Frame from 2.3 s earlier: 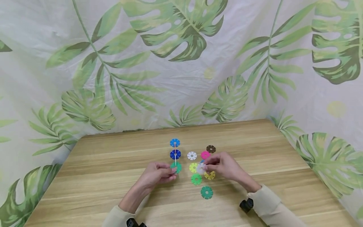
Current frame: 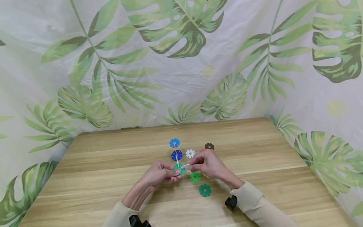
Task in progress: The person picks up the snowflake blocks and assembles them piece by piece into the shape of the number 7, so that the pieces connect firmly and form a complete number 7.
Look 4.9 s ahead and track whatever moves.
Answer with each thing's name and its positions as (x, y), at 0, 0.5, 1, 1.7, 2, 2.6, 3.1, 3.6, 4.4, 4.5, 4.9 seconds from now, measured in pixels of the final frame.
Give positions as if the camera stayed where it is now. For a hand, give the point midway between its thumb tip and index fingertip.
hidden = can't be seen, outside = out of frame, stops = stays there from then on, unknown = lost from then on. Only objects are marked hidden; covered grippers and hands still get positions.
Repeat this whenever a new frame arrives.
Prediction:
snowflake block assembly: (177, 155) (180, 154) (175, 149) stops
white snowflake block: (185, 166) (188, 165) (184, 160) stops
yellow snowflake block: (205, 175) (205, 175) (205, 175) (207, 171) (207, 171) (207, 171) (206, 172) (200, 160) (194, 160) stops
left hand: (174, 172) (178, 170) (170, 163) (169, 163) (170, 164) (170, 162) (169, 162) (170, 163) stops
right hand: (183, 168) (186, 166) (196, 168) (200, 172) (200, 172) (200, 172) (201, 169) (196, 157) (191, 158) stops

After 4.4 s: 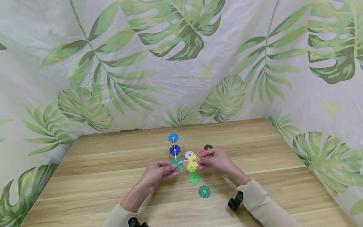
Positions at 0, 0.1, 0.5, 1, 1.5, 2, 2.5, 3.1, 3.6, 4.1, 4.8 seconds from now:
dark green snowflake block: (204, 192) (204, 192) (204, 192) (204, 192) (204, 192) (204, 192) (204, 192) (203, 191) (204, 192) (201, 178) (200, 163)
right hand: (190, 160) (189, 160) (188, 160) (188, 162) (187, 161) (187, 162) (195, 181) (196, 188) (198, 189) (196, 175) (197, 162)

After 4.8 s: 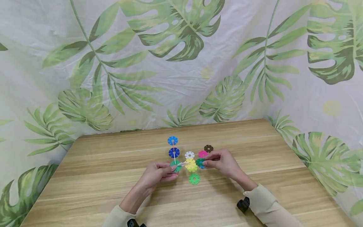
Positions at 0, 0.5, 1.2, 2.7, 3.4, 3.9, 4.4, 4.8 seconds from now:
snowflake block assembly: (174, 153) (174, 154) (174, 155) (171, 147) (171, 147) (170, 147) stops
white snowflake block: (181, 164) (182, 165) (181, 166) (173, 160) (173, 160) (172, 160) stops
yellow snowflake block: (190, 163) (190, 164) (189, 166) (180, 163) (181, 163) (180, 162) stops
dark green snowflake block: (200, 163) (198, 162) (197, 164) (187, 165) (187, 165) (187, 165) (185, 162) (185, 161)
brown snowflake block: (209, 148) (209, 148) (209, 148) (209, 148) (209, 148) (209, 148) (206, 154) (202, 159)
right hand: (197, 162) (195, 163) (193, 164) (199, 149) (202, 147) (203, 146) (202, 151) (199, 158)

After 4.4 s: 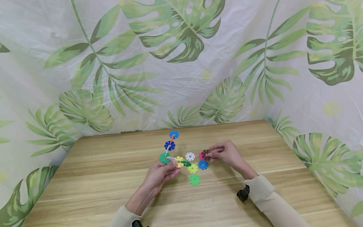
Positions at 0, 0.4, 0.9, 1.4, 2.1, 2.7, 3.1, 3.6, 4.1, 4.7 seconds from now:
brown snowflake block: (206, 154) (202, 160) (198, 165) (196, 167) (193, 168) (193, 166) stops
right hand: (203, 152) (199, 159) (195, 164) (193, 166) (189, 167) (189, 163) (195, 151) (196, 154) (197, 155) (197, 150)

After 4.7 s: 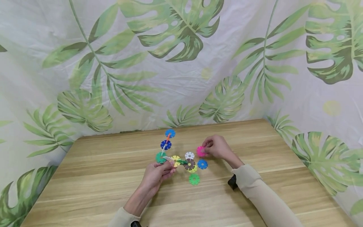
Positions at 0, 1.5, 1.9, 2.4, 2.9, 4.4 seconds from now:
snowflake block assembly: (166, 146) (162, 146) (162, 147) (160, 145) (158, 144) (153, 141)
white snowflake block: (168, 158) (164, 158) (164, 158) (163, 157) (157, 154) (153, 153)
yellow snowflake block: (176, 161) (172, 160) (172, 160) (171, 159) (164, 157) (160, 156)
dark green snowflake block: (183, 162) (179, 161) (179, 161) (177, 159) (171, 159) (167, 157)
brown snowflake block: (189, 164) (185, 163) (185, 162) (184, 162) (178, 161) (174, 158)
pink snowflake block: (201, 151) (194, 162) (193, 162) (191, 162) (184, 162) (181, 161)
right hand: (197, 149) (191, 164) (189, 164) (187, 164) (180, 164) (198, 161)

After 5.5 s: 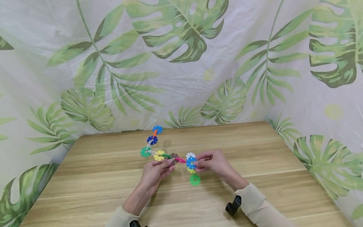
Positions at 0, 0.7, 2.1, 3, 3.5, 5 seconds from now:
blue snowflake block: (191, 163) (190, 163) (183, 162) stops
white snowflake block: (191, 155) (191, 155) (191, 155) (191, 155) (192, 153) (193, 162)
right hand: (188, 161) (186, 162) (185, 153) (185, 156) (187, 151) (188, 164)

